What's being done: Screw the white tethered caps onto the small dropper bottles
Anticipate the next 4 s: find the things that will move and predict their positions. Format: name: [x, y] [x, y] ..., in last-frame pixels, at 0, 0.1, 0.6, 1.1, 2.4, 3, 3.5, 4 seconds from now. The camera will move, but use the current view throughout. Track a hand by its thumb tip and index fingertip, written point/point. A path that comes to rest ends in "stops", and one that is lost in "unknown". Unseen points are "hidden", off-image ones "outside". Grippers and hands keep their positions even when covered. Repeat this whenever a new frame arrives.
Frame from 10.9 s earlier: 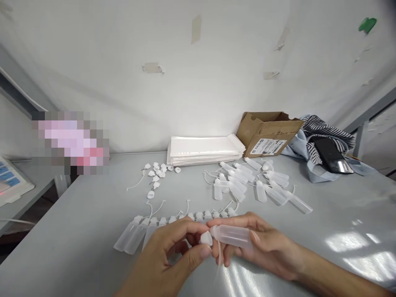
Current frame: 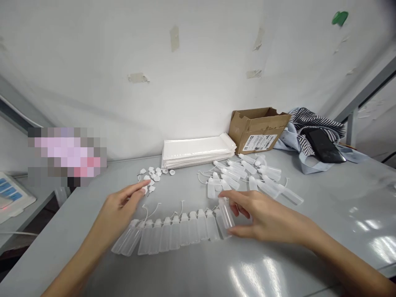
translucent dropper bottle: [226, 214] [220, 216] [207, 240] [205, 257] [199, 258] [201, 257] [201, 252] [201, 252]
white nozzle cap: [152, 193] [153, 192] [185, 220] [190, 227] [188, 228] [189, 232] [187, 230] [190, 235]
right hand: [232, 230]/[220, 202] [225, 229]/[215, 200] [217, 257]/[198, 222] [214, 288]/[194, 222] [206, 293]/[185, 234] [209, 292]/[189, 241] [210, 275]/[191, 244] [213, 276]/[199, 292]

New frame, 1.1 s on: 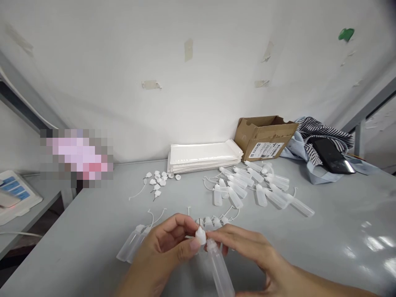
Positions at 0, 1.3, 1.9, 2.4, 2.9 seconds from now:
translucent dropper bottle: [220, 270] [213, 270] [216, 270] [215, 263] [215, 264]
left hand: [202, 236]/[199, 231] [200, 232]/[199, 237] [202, 237]/[197, 241] [201, 237]/[198, 236] [206, 243]/[202, 244]
right hand: outside/[206, 230] outside/[196, 243] outside/[201, 251] [224, 290]/[203, 254] [227, 291]/outside

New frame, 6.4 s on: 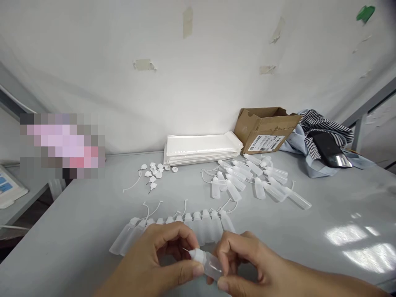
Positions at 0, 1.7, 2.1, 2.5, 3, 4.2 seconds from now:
translucent dropper bottle: [212, 266] [222, 258] [220, 267] [219, 262] [218, 264] [257, 170]
white nozzle cap: [197, 256] [205, 260] [203, 264] [204, 261] [208, 267] [249, 164]
left hand: [203, 265]/[195, 260] [207, 266]/[208, 267] [206, 263]/[205, 276] [208, 267]/[201, 280] [208, 278]/[210, 265] [150, 189]/[156, 187]
right hand: [219, 288]/[229, 277] [222, 260]/[229, 262] [228, 284]/[227, 281] [223, 275]/[227, 273] [220, 268]/[229, 264] [253, 167]/[253, 167]

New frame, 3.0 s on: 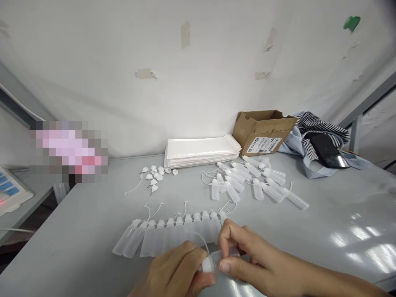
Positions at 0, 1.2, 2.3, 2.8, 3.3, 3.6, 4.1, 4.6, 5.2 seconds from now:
translucent dropper bottle: [217, 262] [255, 171] hidden hidden hidden hidden hidden hidden hidden
white nozzle cap: [207, 265] [247, 165] hidden hidden hidden hidden hidden hidden hidden
translucent dropper bottle: [223, 219] [223, 219] [229, 228] [230, 221] [229, 225] [229, 222] [226, 238] [221, 236] [221, 236]
white nozzle cap: [154, 188] [152, 190] [147, 190] [146, 188] [148, 189] [151, 189] [215, 207] [209, 217] [205, 222]
left hand: [207, 275]/[209, 263] [152, 191]/[157, 190] [150, 191]/[152, 187] [147, 189]/[146, 185] [152, 190]/[150, 186] [154, 190]/[150, 186] [216, 205]/[210, 195] [211, 212]/[210, 211] [206, 220]/[204, 221]
right hand: [219, 265]/[228, 262] [251, 169]/[251, 168] [231, 246]/[217, 217] [235, 239]/[220, 213] [232, 242]/[219, 215] [231, 239]/[218, 212] [226, 245]/[213, 223] [227, 240]/[214, 235] [235, 242]/[214, 245]

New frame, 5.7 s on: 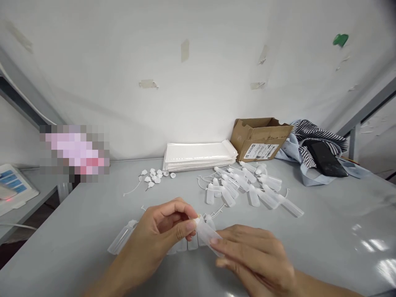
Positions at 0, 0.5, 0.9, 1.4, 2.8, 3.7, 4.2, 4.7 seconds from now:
translucent dropper bottle: [210, 236] [213, 233] [211, 236] [210, 255] [213, 231] [222, 237] [227, 235] [220, 226]
white nozzle cap: [196, 223] [198, 218] [195, 222] [199, 233] [198, 224] [203, 235] [210, 241] [209, 230]
left hand: [199, 218]/[196, 222] [197, 220]/[192, 222] [199, 229]/[202, 219] [197, 240]/[204, 211] [200, 221]/[195, 239] [206, 223]/[197, 254] [215, 246]/[205, 250] [204, 241]/[211, 231]
right hand: [225, 258]/[209, 246] [220, 239]/[204, 236] [220, 239]/[208, 251] [220, 263]/[204, 272] [216, 242]/[206, 233] [232, 246]/[216, 226] [234, 239]/[219, 229] [220, 215]/[227, 232]

